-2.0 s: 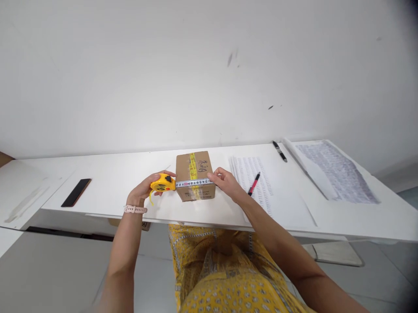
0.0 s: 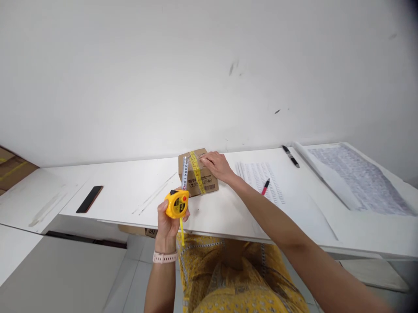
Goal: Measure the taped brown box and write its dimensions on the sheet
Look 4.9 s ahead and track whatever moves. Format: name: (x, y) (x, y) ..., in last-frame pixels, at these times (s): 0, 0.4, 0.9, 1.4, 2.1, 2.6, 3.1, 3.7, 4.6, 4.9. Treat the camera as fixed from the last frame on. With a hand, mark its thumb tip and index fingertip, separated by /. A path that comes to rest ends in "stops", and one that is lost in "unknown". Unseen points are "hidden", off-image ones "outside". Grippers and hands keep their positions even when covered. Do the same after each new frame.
taped brown cardboard box: (198, 172) (193, 167) (192, 167) (192, 165) (191, 173) (191, 168) stops
yellow tape measure: (177, 204) (189, 189) (195, 188) (197, 195) (190, 229) (227, 249) (239, 193) (263, 174) (257, 174) (257, 174)
red and black pen: (265, 187) (265, 187) (265, 187) (265, 187) (265, 187) (265, 187) (265, 189) (308, 179) (314, 198) (322, 194)
left hand: (169, 201)/(182, 192) (184, 184)/(190, 183) (193, 186)/(195, 181) (200, 194)/(196, 186) (186, 232)/(188, 211) (231, 257)/(224, 222) (248, 205)/(230, 171) (263, 178)/(261, 162) (300, 236)/(296, 209) (298, 235)/(298, 210)
right hand: (202, 159)/(199, 165) (194, 143)/(198, 156) (186, 147)/(196, 153) (186, 144)/(197, 151) (196, 163)/(196, 168) (243, 194)/(236, 203) (264, 177)/(268, 176) (308, 185)/(309, 177) (291, 190)/(293, 191) (293, 192)/(302, 200)

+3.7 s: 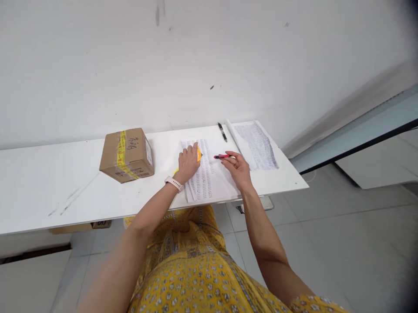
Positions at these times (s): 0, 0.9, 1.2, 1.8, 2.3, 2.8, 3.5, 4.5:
red and black pen: (223, 156) (227, 170) (231, 166) stops
left hand: (197, 158)/(196, 143) (219, 201)/(218, 180) stops
right hand: (224, 161)/(226, 154) (214, 166)/(217, 167) (216, 168)/(221, 174) stops

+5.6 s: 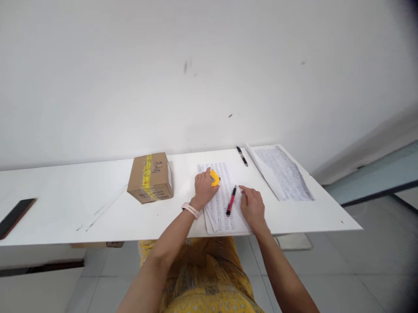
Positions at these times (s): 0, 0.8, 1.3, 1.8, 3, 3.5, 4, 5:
yellow tape measure: (214, 178) (155, 263) (155, 242) (152, 243) (98, 189) (111, 188) (109, 188) (118, 252)
left hand: (217, 185)/(211, 169) (151, 275)/(160, 236) (134, 242)/(153, 234) (133, 241)/(151, 229) (96, 177)/(107, 179) (109, 178)/(121, 177) (109, 179)/(119, 179) (108, 257)/(125, 227)
right hand: (245, 195)/(239, 187) (166, 158)/(166, 170) (148, 156)/(148, 158) (148, 159)/(152, 161) (164, 181)/(171, 186) (157, 185)/(166, 188) (157, 185)/(167, 189) (150, 194)/(150, 177)

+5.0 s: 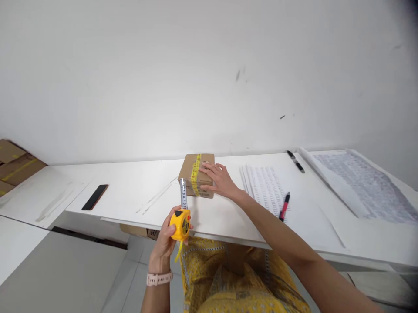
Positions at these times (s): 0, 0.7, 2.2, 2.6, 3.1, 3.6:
taped brown cardboard box: (197, 175) (196, 163) stops
yellow tape measure: (180, 224) (194, 178) (197, 194) (194, 217) (207, 236) (277, 199)
red and black pen: (285, 207) (285, 207) (285, 207) (285, 207) (299, 199) (309, 193)
left hand: (176, 225)/(182, 207) (193, 172)/(196, 171) (199, 193)/(198, 186) (187, 213)/(197, 205) (204, 236)/(209, 218) (284, 198)/(273, 188)
right hand: (200, 184)/(198, 170) (199, 149)/(198, 150) (194, 150)/(199, 151) (196, 162)/(198, 161) (262, 182)/(268, 179) (307, 197)/(301, 188)

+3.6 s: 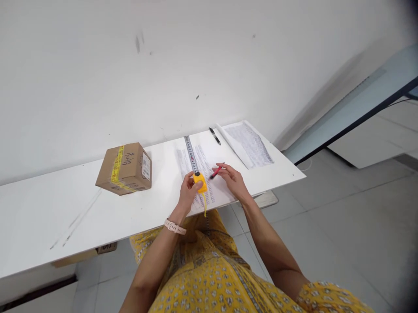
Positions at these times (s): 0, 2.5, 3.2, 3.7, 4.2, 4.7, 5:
yellow tape measure: (199, 183) hidden hidden (192, 185) (192, 185) (177, 205) (111, 216)
red and black pen: (216, 171) (228, 174) (229, 174) (230, 175) (235, 174) (197, 180) (197, 180)
right hand: (219, 172)/(215, 165) (216, 176)/(224, 181) (217, 175)/(225, 180) (217, 175)/(225, 180) (221, 171)/(226, 176) (218, 174)/(214, 166) (169, 168)/(164, 163)

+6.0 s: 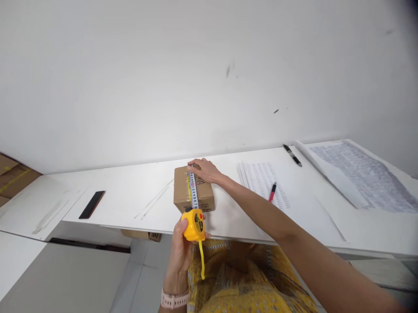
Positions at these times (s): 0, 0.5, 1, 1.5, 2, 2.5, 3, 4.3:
taped brown cardboard box: (194, 189) (194, 189) (194, 189) (194, 189) (194, 189) (194, 189) (192, 189) (186, 177)
yellow tape measure: (194, 224) (191, 228) (152, 202) (162, 196) (161, 197) (169, 237) (170, 247) (194, 207)
left hand: (186, 216)/(196, 212) (185, 225)/(194, 216) (148, 196)/(162, 195) (157, 190)/(172, 189) (160, 191)/(173, 191) (165, 248)/(183, 219) (160, 251)/(172, 228) (194, 206)/(193, 196)
right hand: (188, 168)/(187, 167) (190, 168)/(187, 162) (211, 185)/(213, 189) (205, 188)/(209, 187) (206, 188)/(212, 190) (209, 192)/(214, 193) (197, 204)/(193, 186) (184, 158)/(189, 163)

